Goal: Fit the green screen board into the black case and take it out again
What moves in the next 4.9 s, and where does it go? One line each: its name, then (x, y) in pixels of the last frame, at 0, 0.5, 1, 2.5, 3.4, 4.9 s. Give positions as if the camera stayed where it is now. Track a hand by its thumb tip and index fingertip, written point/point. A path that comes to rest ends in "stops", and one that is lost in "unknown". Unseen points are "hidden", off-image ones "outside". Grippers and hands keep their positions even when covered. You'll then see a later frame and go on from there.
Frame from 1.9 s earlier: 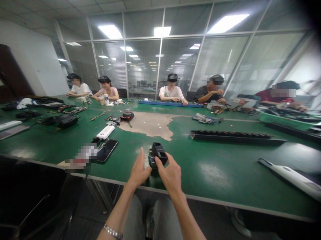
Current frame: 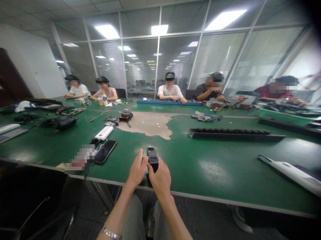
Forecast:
black plastic case: (153, 159) (162, 150) (169, 159) (167, 155) (152, 156) (152, 158)
left hand: (146, 158)/(142, 149) (148, 159)/(141, 149) (155, 169)/(143, 149) (148, 159)/(139, 148) (145, 156)/(137, 147) (146, 157)/(140, 148)
right hand: (151, 163)/(154, 158) (161, 155)/(167, 149) (167, 163)/(173, 158) (165, 160)/(171, 155) (151, 161)/(156, 159) (151, 164)/(155, 157)

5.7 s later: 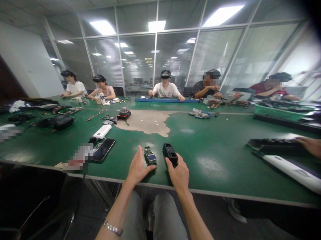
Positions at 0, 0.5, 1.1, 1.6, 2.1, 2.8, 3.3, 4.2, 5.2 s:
black plastic case: (170, 155) (169, 156) (169, 155) (170, 154) (150, 151) (150, 153) (148, 153) (150, 155) (164, 150)
left hand: (154, 167)/(140, 146) (154, 167)/(140, 146) (153, 166)/(140, 146) (143, 154)/(136, 145) (141, 153)/(135, 145) (144, 154)/(138, 146) (145, 155)/(139, 146) (147, 155)/(142, 146) (155, 165)/(138, 146)
right hand: (169, 160)/(175, 154) (167, 161)/(176, 154) (168, 161)/(176, 155) (169, 159)/(176, 153) (149, 155)/(155, 149) (148, 159)/(154, 151) (147, 161)/(153, 149) (148, 161)/(153, 153) (163, 155)/(169, 149)

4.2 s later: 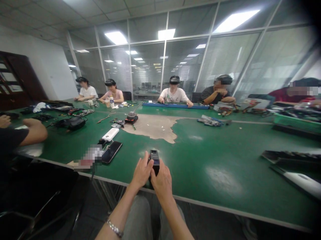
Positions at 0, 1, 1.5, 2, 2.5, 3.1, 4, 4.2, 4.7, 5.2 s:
black plastic case: (155, 161) (169, 157) (176, 165) (177, 165) (176, 164) (157, 156) (154, 162) (155, 162) (154, 161) (164, 156)
left hand: (152, 161)/(148, 151) (159, 171)/(143, 150) (159, 173)/(145, 150) (158, 171)/(146, 150) (157, 173)/(146, 150) (147, 168)/(141, 150) (146, 165)/(142, 150) (144, 164)/(143, 152) (148, 166)/(151, 156) (148, 168)/(148, 155)
right hand: (153, 167)/(158, 159) (168, 162)/(174, 157) (173, 169)/(180, 164) (172, 170)/(185, 164) (173, 171)/(183, 165) (156, 160)/(162, 154) (154, 169)/(159, 162) (151, 168)/(159, 160) (152, 166)/(157, 162) (162, 161)/(169, 156)

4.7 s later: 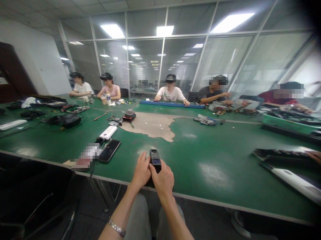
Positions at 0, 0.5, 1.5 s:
black plastic case: (155, 160) (166, 156) (176, 163)
left hand: (149, 165)/(151, 155) (148, 167)/(149, 154) (151, 173)/(149, 153)
right hand: (153, 165)/(158, 161) (164, 160)/(170, 155) (171, 167)/(187, 161)

